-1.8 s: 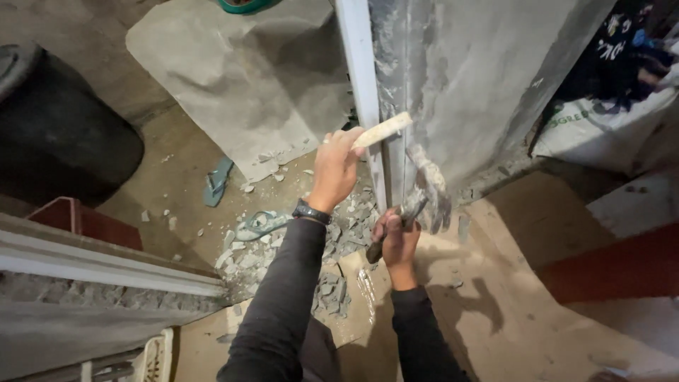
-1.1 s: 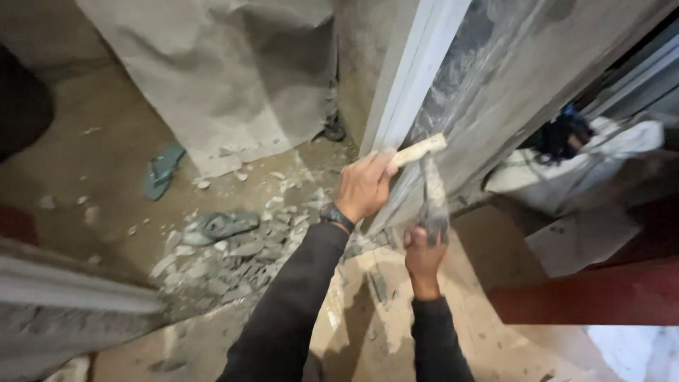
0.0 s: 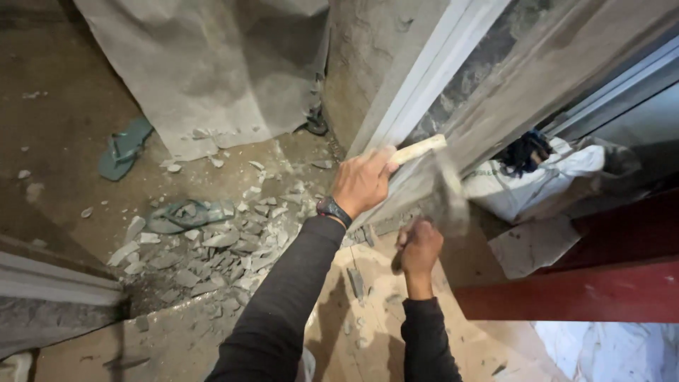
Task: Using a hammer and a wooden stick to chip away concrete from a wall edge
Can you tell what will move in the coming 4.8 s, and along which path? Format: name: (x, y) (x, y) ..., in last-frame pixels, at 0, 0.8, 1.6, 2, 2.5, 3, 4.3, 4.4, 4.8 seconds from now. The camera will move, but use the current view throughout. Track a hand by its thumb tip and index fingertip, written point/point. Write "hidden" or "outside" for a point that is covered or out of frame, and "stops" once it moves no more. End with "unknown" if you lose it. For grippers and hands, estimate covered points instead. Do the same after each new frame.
claw hammer with dark handle: (435, 214) (455, 223) (457, 230) (440, 231) (425, 214) (435, 222) (426, 217) (436, 225) (423, 274)
pale wooden stick: (412, 153) (411, 158) (412, 156) (411, 155) (409, 153) (408, 155) (405, 164) (394, 189) (397, 193)
left hand: (394, 169)/(395, 155) (393, 173)/(391, 160) (394, 167)/(392, 155) (395, 166)/(391, 156) (394, 164)/(392, 157) (392, 165)/(388, 161) (391, 178)/(382, 175) (383, 197)/(374, 199) (423, 259)/(417, 249)
right hand: (433, 229)/(411, 241) (447, 231)/(413, 237) (453, 248)/(420, 238) (436, 248)/(406, 238) (397, 223)/(402, 238) (423, 230)/(401, 245) (421, 221)/(401, 238) (418, 224)/(406, 243) (370, 239)/(374, 246)

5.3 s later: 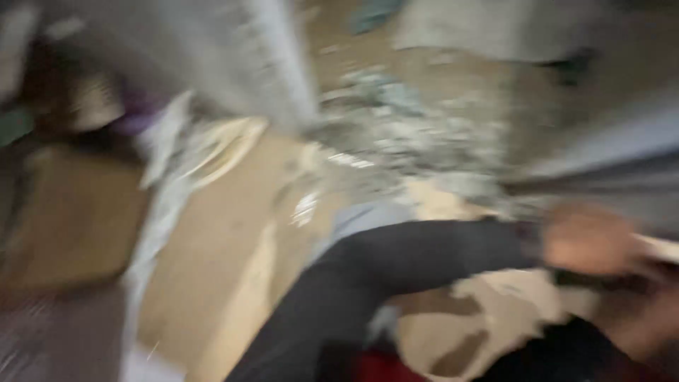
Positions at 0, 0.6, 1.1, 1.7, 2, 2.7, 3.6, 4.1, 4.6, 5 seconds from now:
claw hammer with dark handle: (637, 284) (639, 297) (605, 276) outside outside outside outside outside outside outside
pale wooden stick: outside outside outside outside outside outside outside outside outside (676, 177)
right hand: (635, 228)/(624, 235) outside/(675, 297) (628, 276)/(626, 280) outside outside outside outside outside outside outside

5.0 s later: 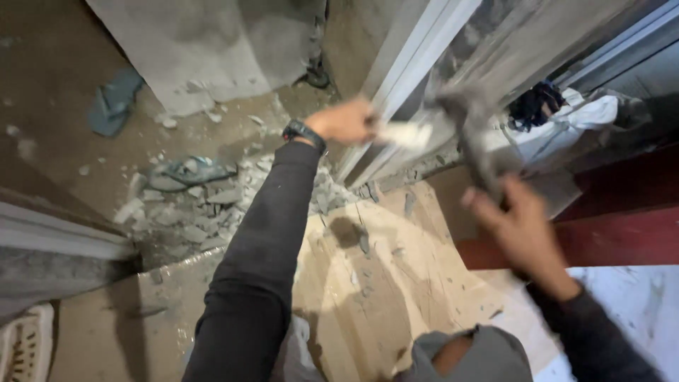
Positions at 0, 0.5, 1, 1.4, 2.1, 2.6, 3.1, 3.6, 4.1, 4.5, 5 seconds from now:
claw hammer with dark handle: (480, 161) (439, 283) (460, 283) (456, 278) (435, 253) (444, 190) (444, 190) (448, 147) (454, 160) (525, 195) (521, 224)
pale wooden stick: (399, 134) (309, 206) (341, 187) (430, 88) (427, 86) (421, 81) (420, 76) (421, 70) (417, 83) (448, 177) (467, 236)
left hand: (375, 132)/(370, 132) (279, 207)/(278, 205) (323, 186)/(329, 180) (423, 118)/(430, 93) (430, 102)/(419, 94) (405, 89)/(391, 86) (402, 92)/(393, 89) (400, 89)/(390, 86) (396, 105)/(386, 97) (433, 195)/(418, 186) (469, 256)/(431, 248)
right hand: (471, 204)/(486, 208) (431, 273)/(443, 297) (459, 271)/(444, 283) (444, 279)/(446, 289) (427, 275)/(439, 278) (441, 211)/(455, 195) (438, 200)/(455, 185) (436, 171)/(460, 179) (449, 185)/(459, 204) (491, 211)/(496, 197) (502, 230)/(498, 234)

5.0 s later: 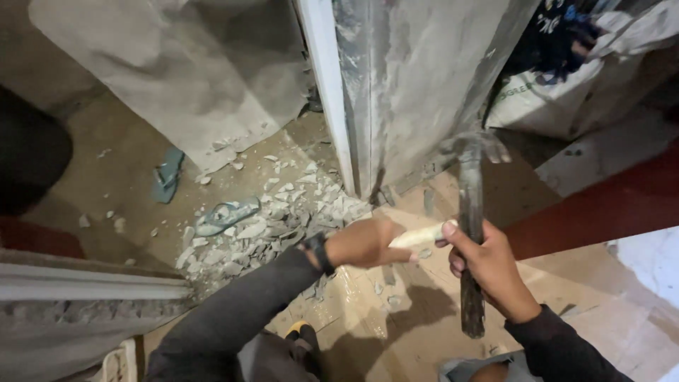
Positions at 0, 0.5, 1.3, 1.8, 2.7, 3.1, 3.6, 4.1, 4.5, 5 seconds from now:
claw hammer with dark handle: (471, 212) (453, 210) (461, 175) (416, 198) (437, 232) (439, 206) (459, 221) (473, 229) (420, 181) (385, 200)
pale wooden stick: (416, 238) (369, 178) (357, 128) (371, 127) (361, 124) (360, 117) (362, 123) (361, 125) (362, 117) (360, 132)
left hand: (415, 259)/(383, 256) (380, 211)/(367, 210) (344, 153)/(339, 138) (361, 146)/(350, 136) (350, 142)/(340, 133) (346, 144)/(336, 135) (353, 141)/(342, 131) (351, 145)/(341, 135) (351, 146)/(340, 137) (351, 143)/(340, 141)
right hand: (447, 224)/(451, 228) (430, 224)/(440, 222) (419, 184)/(418, 203) (428, 209)/(380, 218) (437, 246)/(387, 220) (445, 229)/(392, 217) (456, 233)/(408, 214) (473, 242)/(419, 219) (430, 194)/(387, 206) (396, 200)/(364, 216)

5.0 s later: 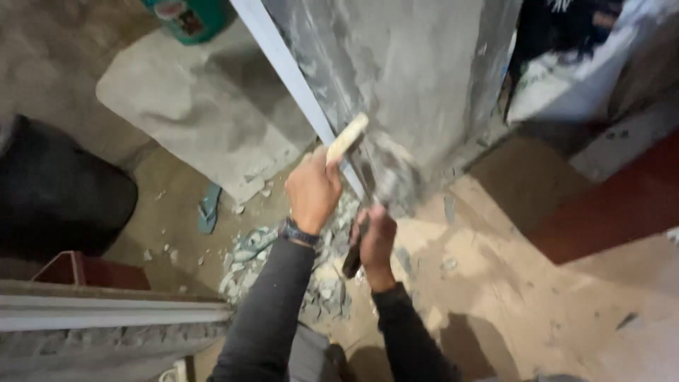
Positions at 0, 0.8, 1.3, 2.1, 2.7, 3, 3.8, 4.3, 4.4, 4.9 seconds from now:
claw hammer with dark handle: (378, 204) (391, 203) (394, 202) (427, 211) (487, 246) (390, 198) (452, 250) (440, 239) (371, 189) (413, 196)
pale wooden stick: (345, 142) (343, 137) (345, 138) (343, 136) (343, 133) (344, 141) (343, 137) (341, 136) (341, 137) (342, 167)
left hand: (336, 154)/(328, 153) (336, 152)/(328, 149) (336, 154)/(328, 150) (336, 153)/(330, 151) (337, 151)/(330, 146) (334, 154)/(328, 153) (337, 154)/(330, 150) (335, 154)/(327, 147) (332, 154)/(325, 149) (333, 183)/(333, 167)
right hand: (387, 204)/(360, 221) (404, 228)/(371, 218) (413, 221)/(381, 213) (435, 228)/(385, 220) (480, 261)/(422, 227) (400, 200)/(363, 227) (430, 241)/(393, 224) (427, 237)/(384, 225) (388, 203)/(361, 225) (407, 189)/(382, 210)

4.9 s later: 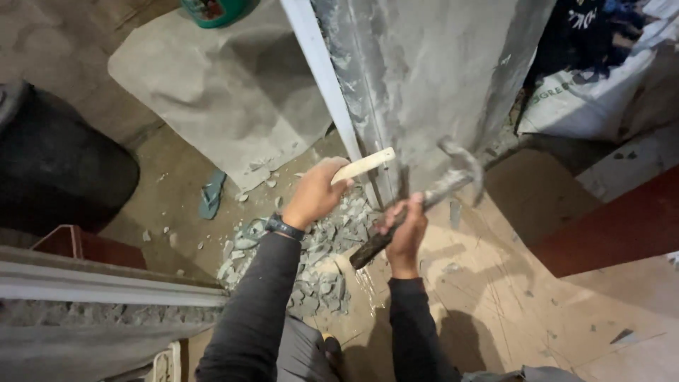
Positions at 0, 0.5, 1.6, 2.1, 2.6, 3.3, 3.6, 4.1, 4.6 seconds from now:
claw hammer with dark handle: (426, 202) (418, 203) (443, 219) (425, 195) (414, 184) (365, 143) (355, 131) (360, 144) (371, 119)
pale wooden stick: (359, 168) (335, 126) hidden hidden (311, 128) (323, 120) stops
left hand: (348, 183)/(349, 167) (337, 148)/(338, 135) (399, 217)/(401, 210) (338, 162)/(351, 167) (303, 139)/(319, 144) (317, 135)/(320, 134) (320, 133)/(321, 136) (319, 133)/(318, 136) (321, 133)/(322, 139)
right hand: (421, 194)/(395, 213) (400, 197)/(401, 216) (423, 213)/(432, 208) (409, 208)/(422, 208) (403, 207)/(410, 215) (366, 175)/(375, 144) (358, 157)/(380, 137) (367, 166)/(379, 141) (376, 155)/(375, 114)

